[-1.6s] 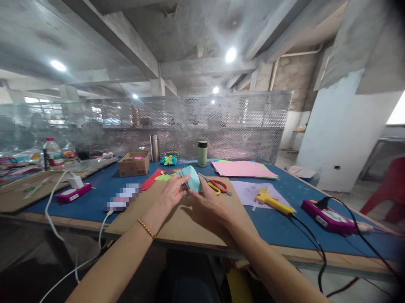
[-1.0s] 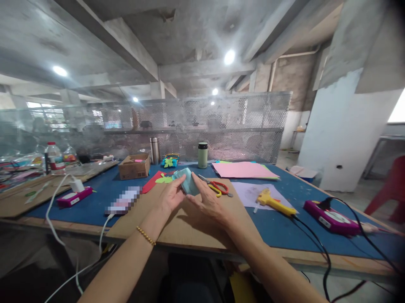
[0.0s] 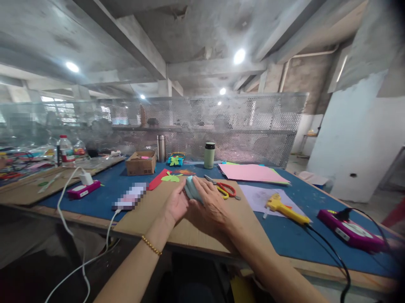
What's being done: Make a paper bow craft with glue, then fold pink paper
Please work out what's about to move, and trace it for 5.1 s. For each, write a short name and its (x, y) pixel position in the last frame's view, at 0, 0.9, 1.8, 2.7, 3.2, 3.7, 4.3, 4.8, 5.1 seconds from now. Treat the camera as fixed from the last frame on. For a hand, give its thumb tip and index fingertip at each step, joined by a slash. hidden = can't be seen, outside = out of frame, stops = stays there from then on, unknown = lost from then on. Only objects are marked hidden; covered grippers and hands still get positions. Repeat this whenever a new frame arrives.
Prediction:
light blue paper bag with handle: (191, 189) (190, 188) (185, 185) (189, 183) (199, 178) (214, 175) (215, 182) (207, 183) (207, 193)
left hand: (187, 180)/(195, 177) (182, 178)/(188, 176) (176, 175)/(181, 174) (191, 186)/(191, 182) (205, 180)/(203, 177) (213, 171)/(219, 165) (206, 184)/(213, 178) (204, 181)/(203, 182) (208, 184)/(204, 186)
right hand: (194, 200)/(192, 179) (194, 201)/(192, 177) (198, 197)/(193, 184) (201, 190)/(200, 193) (207, 182)/(205, 176) (217, 177)/(217, 179) (217, 179)/(218, 182) unknown

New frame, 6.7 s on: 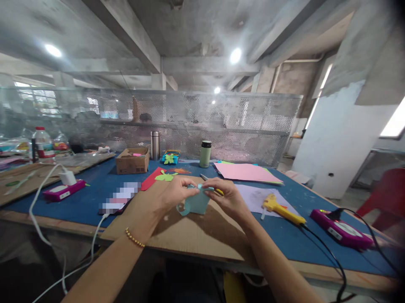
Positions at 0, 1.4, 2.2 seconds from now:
right hand: (205, 192)/(200, 187) (218, 186)/(213, 184) (281, 213)/(280, 212)

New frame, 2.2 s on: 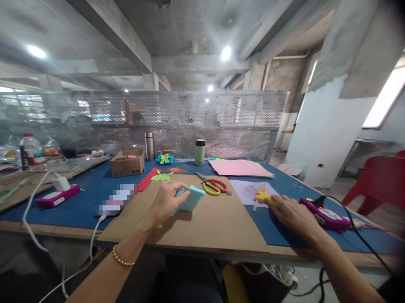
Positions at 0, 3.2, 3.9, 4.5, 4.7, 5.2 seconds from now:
light blue paper bag with handle: (190, 199) (196, 196) (188, 196) (195, 201) (192, 205) (190, 207)
yellow hot glue gun: (268, 199) (228, 203) (259, 195) (267, 209) stops
left hand: (190, 192)/(189, 191) (186, 196)/(191, 203) (185, 189)/(183, 190) (194, 192)/(192, 193) (192, 193)/(190, 195) (194, 192)/(193, 190)
right hand: (272, 204)/(271, 202) (241, 212)/(236, 219) (264, 200)/(261, 200) (205, 200)/(201, 182) (198, 195)/(193, 187) (198, 196)/(193, 191)

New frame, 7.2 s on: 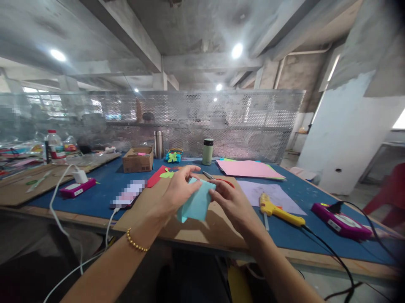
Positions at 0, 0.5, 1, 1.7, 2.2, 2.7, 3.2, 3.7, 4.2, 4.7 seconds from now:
light blue paper bag with handle: (198, 201) (212, 192) (201, 186) (205, 178) (202, 182) (202, 182) (201, 183) stops
left hand: (202, 182)/(201, 169) (207, 188)/(211, 177) (191, 181)/(191, 180) (202, 170)/(200, 172) (197, 175)/(198, 176) (196, 174)/(197, 176) (196, 177)/(197, 176) (196, 179)/(196, 177) (196, 180)/(196, 178) (199, 175)/(197, 176)

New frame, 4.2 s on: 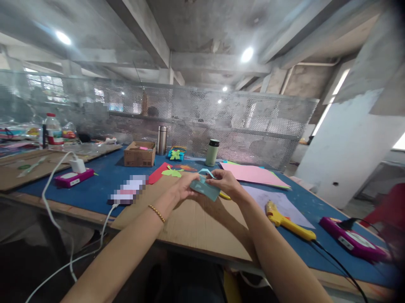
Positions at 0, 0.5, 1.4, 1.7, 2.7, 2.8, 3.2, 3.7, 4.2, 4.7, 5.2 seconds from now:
light blue paper bag with handle: (206, 187) (207, 188) (201, 179) (201, 180) (200, 179) (202, 180) (202, 181) (203, 182) (205, 187) (197, 173) (197, 176)
left hand: (202, 181)/(202, 179) (206, 176)/(204, 177) (198, 170)/(199, 170) (196, 171)/(198, 170) (197, 169)/(198, 170) (199, 170)/(199, 171) (200, 171)/(200, 172) (201, 175)/(200, 168) (207, 184)/(206, 180) (197, 169)/(195, 167) (199, 171)/(198, 170)
right hand: (205, 181)/(208, 180) (205, 179)/(208, 183) (206, 174)/(207, 178) (206, 177)/(208, 178) (208, 176)/(208, 178) (207, 177)/(208, 178) (206, 176)/(208, 180) (207, 178)/(210, 180) (207, 177)/(207, 183) (213, 170)/(213, 171) (213, 172)/(212, 173)

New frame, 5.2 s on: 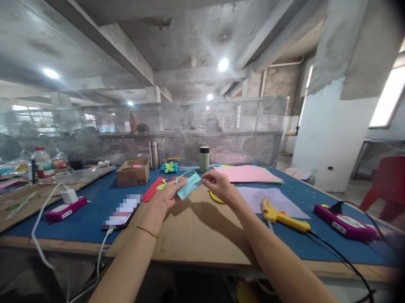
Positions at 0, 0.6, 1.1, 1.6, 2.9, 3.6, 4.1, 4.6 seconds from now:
light blue paper bag with handle: (189, 186) (189, 185) (189, 183) (191, 186) (195, 185) stops
right hand: (203, 180)/(202, 180) (206, 181)/(204, 182) (201, 177)/(200, 178) (193, 190)/(194, 188) (200, 181)/(202, 182) stops

